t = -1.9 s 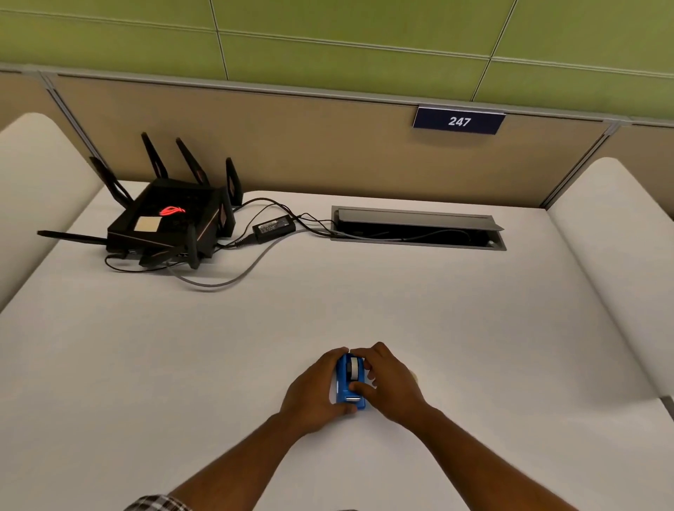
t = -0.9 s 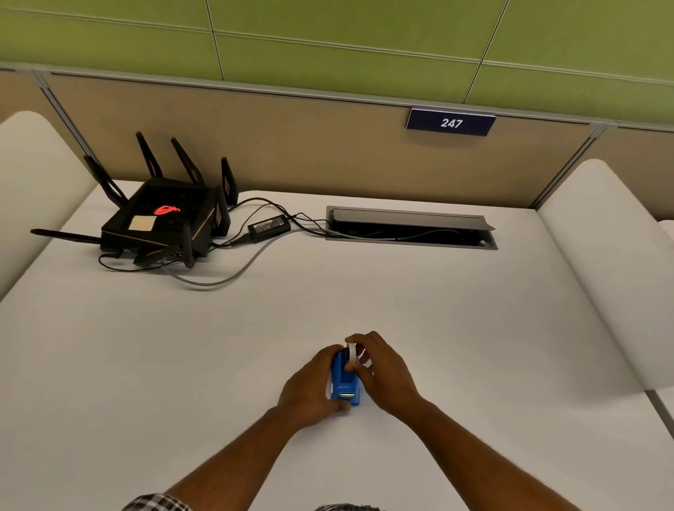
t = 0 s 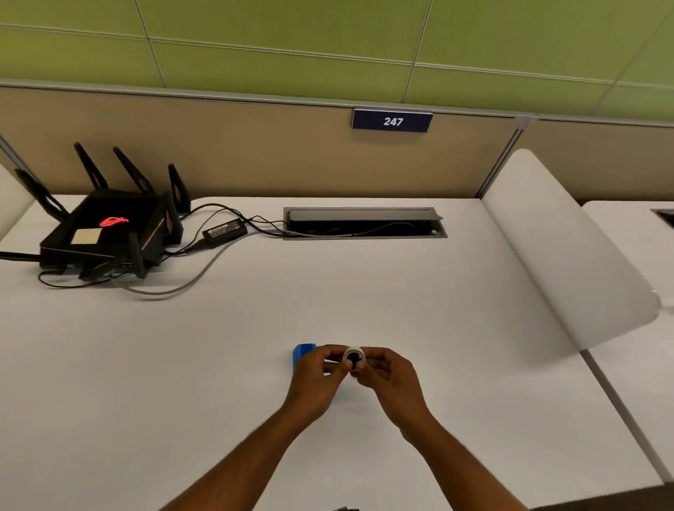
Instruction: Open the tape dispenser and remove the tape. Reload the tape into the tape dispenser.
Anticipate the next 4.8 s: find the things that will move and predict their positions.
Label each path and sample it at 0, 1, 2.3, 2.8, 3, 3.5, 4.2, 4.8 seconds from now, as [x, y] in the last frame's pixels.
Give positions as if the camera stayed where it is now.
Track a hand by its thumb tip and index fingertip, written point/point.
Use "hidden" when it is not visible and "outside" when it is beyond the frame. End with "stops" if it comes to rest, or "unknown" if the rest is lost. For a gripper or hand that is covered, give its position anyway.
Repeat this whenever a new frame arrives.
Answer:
small white tape roll: [354, 358] [395, 339] [393, 337] [383, 333] [366, 326] [372, 318] stops
black tape spindle core: [354, 359] [394, 341] [392, 338] [393, 335] [393, 335] [392, 335] [392, 353] [393, 363]
left hand: [349, 360]/[350, 349] [390, 339]/[386, 338] [394, 334]/[389, 331] [379, 329]/[378, 328] [358, 323]/[359, 323] [363, 318]/[361, 315] [367, 373]/[364, 344] [377, 372]/[365, 350]
right hand: [358, 363]/[358, 354] [398, 344]/[397, 341] [398, 339]/[396, 337] [414, 332]/[409, 334] [404, 340]/[403, 333] [390, 343]/[388, 327] [386, 360]/[391, 356] [386, 369]/[391, 367]

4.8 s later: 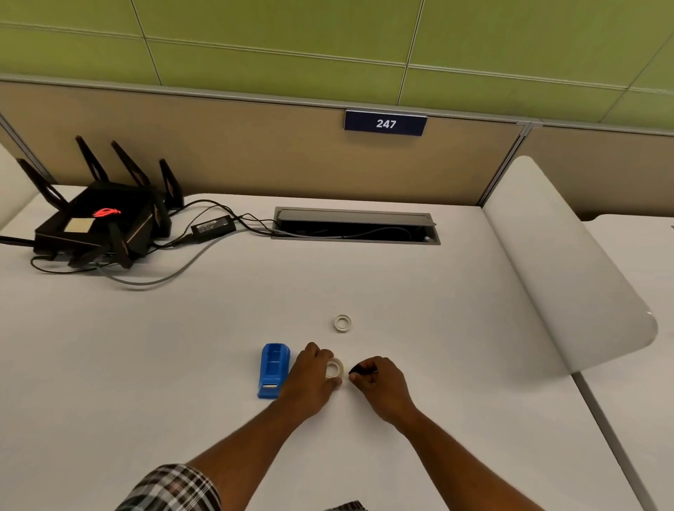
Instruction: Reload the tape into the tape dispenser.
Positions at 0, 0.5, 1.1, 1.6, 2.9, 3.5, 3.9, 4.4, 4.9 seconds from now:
beige tape roll: [334, 370] [314, 366] [287, 364] [275, 360] [282, 354] [279, 353] [270, 357] [274, 351] [273, 353]
black tape spindle core: [358, 369] [329, 366] [293, 362] [283, 359] [287, 353] [283, 352] hidden hidden hidden
left hand: [342, 377]/[334, 353] [319, 359]/[320, 340] [289, 361]/[298, 345] [277, 360]/[284, 341] [282, 353]/[288, 334] [281, 353]/[284, 334] [272, 355]/[272, 341] [274, 352]/[269, 333] [271, 358]/[268, 337]
right hand: [351, 374]/[357, 372] [324, 375]/[330, 363] [298, 368]/[293, 352] [281, 367]/[283, 352] [280, 361]/[289, 349] [283, 357]/[289, 340] [264, 375]/[271, 337] [268, 361]/[269, 339] [267, 362]/[273, 343]

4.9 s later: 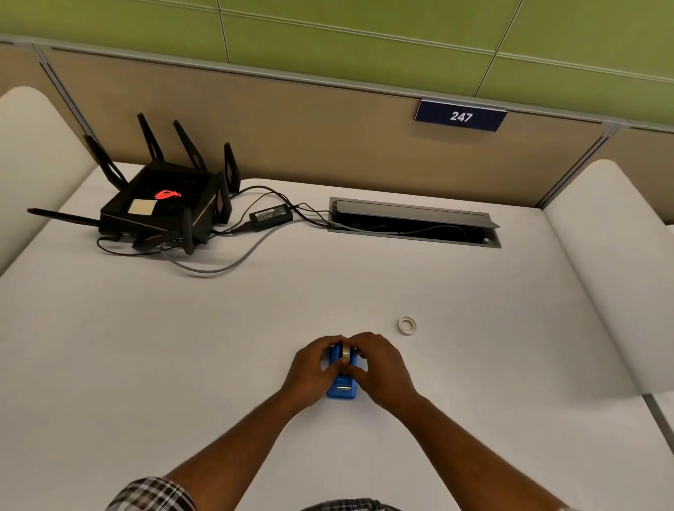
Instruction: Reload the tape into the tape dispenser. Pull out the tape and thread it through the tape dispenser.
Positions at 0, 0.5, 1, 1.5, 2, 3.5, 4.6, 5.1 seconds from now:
blue tape dispenser: [342, 375] [342, 375] [342, 375] [342, 375] [344, 374] [349, 404] [351, 407] [353, 410]
beige tape roll: [345, 354] [347, 354] [345, 359] [344, 358] [346, 357] [358, 402] stops
left hand: [345, 360]/[339, 337] [345, 356]/[339, 337] [345, 368]/[342, 343] [343, 367]/[340, 341] [346, 368]/[333, 343] [333, 390]/[341, 376] [342, 396]/[347, 391] [367, 398]/[351, 395]
right hand: [342, 364]/[346, 344] [345, 364]/[349, 340] [342, 371]/[344, 346] [344, 376]/[346, 344] [357, 394]/[348, 334] [344, 427]/[365, 390] [378, 407]/[374, 403] [373, 405]/[375, 402]

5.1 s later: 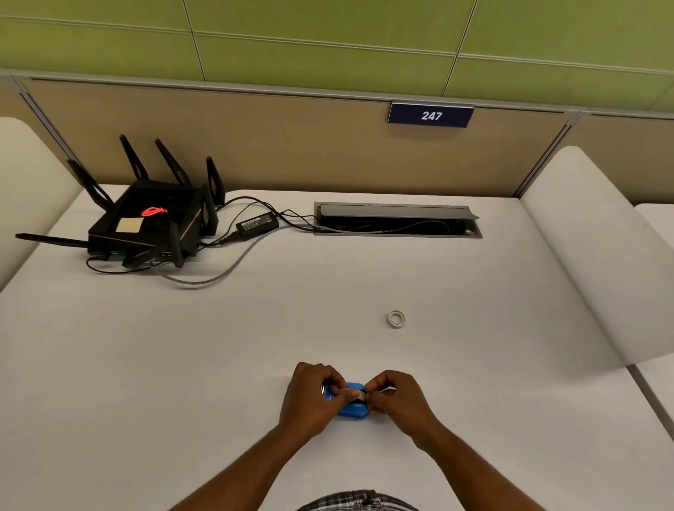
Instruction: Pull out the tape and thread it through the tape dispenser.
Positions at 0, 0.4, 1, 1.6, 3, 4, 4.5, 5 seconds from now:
left hand: [360, 390]/[345, 389] [336, 393]/[335, 389] [348, 390]/[335, 391] [352, 389]/[336, 393] [342, 386]/[337, 392] [342, 388]/[340, 393] [340, 387]/[339, 388] [349, 388]/[341, 392]

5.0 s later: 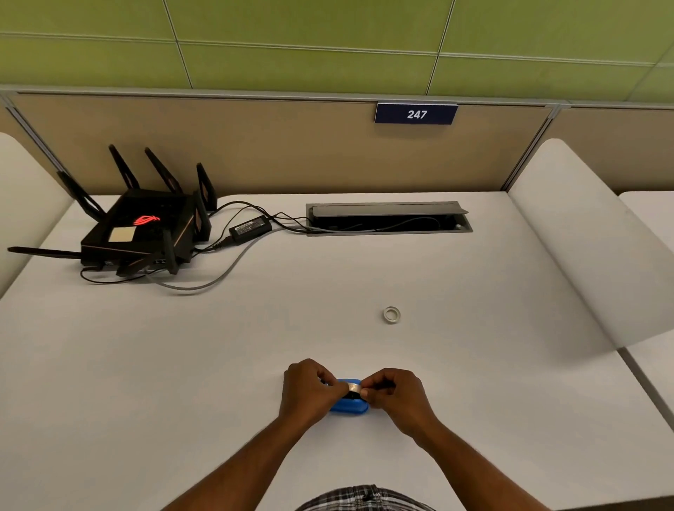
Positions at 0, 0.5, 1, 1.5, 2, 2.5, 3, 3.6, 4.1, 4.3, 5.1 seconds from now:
left hand: [347, 384]/[339, 388] [347, 386]/[342, 376] [349, 388]/[344, 382] [348, 385]/[343, 379] [352, 386]/[346, 379] [359, 386]/[352, 384] [356, 399]/[356, 382] [354, 400]/[350, 385] [351, 399]/[354, 383] [349, 398]/[351, 382] [347, 394]/[346, 385]
right hand: [363, 395]/[364, 389] [367, 396]/[370, 391] [373, 392]/[367, 401] [373, 390]/[363, 396] [373, 390]/[364, 394] [363, 389]/[362, 399] [371, 393]/[366, 402] [375, 395]/[369, 400] [381, 396]/[374, 397] [387, 396]/[376, 395] [353, 392]/[355, 381]

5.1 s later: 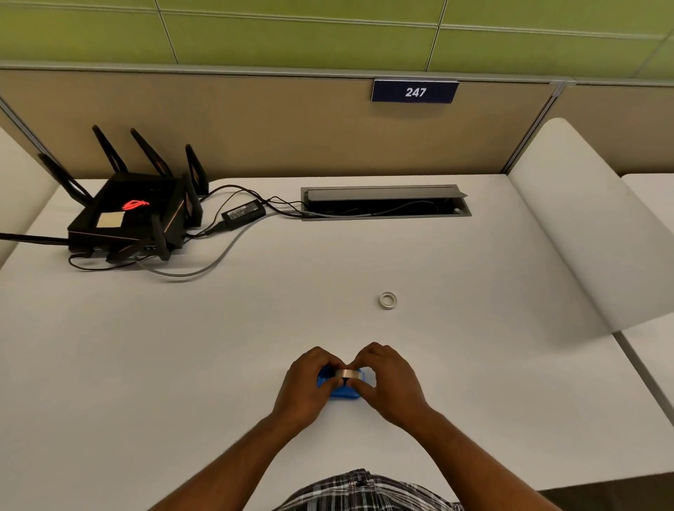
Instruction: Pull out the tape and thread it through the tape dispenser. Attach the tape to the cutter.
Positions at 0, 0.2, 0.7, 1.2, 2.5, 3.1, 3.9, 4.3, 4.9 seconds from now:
beige tape roll: [348, 375] [350, 376] [349, 375] [351, 374] [353, 369] [362, 371] [353, 377] [352, 381] [352, 373]
left hand: [343, 379]/[342, 370] [346, 379]/[346, 368] [342, 388]/[341, 371] [344, 378]/[344, 372] [347, 372]/[351, 360] [348, 363]/[356, 343] [351, 392]/[350, 365] [345, 392]/[348, 373] [346, 380]/[351, 367]
right hand: [349, 377]/[351, 367] [350, 378]/[354, 370] [354, 378]/[354, 371] [353, 375]/[353, 368] [352, 377]/[352, 357] [363, 370]/[351, 356] [352, 388]/[355, 373] [354, 394]/[356, 381] [355, 384]/[356, 373]

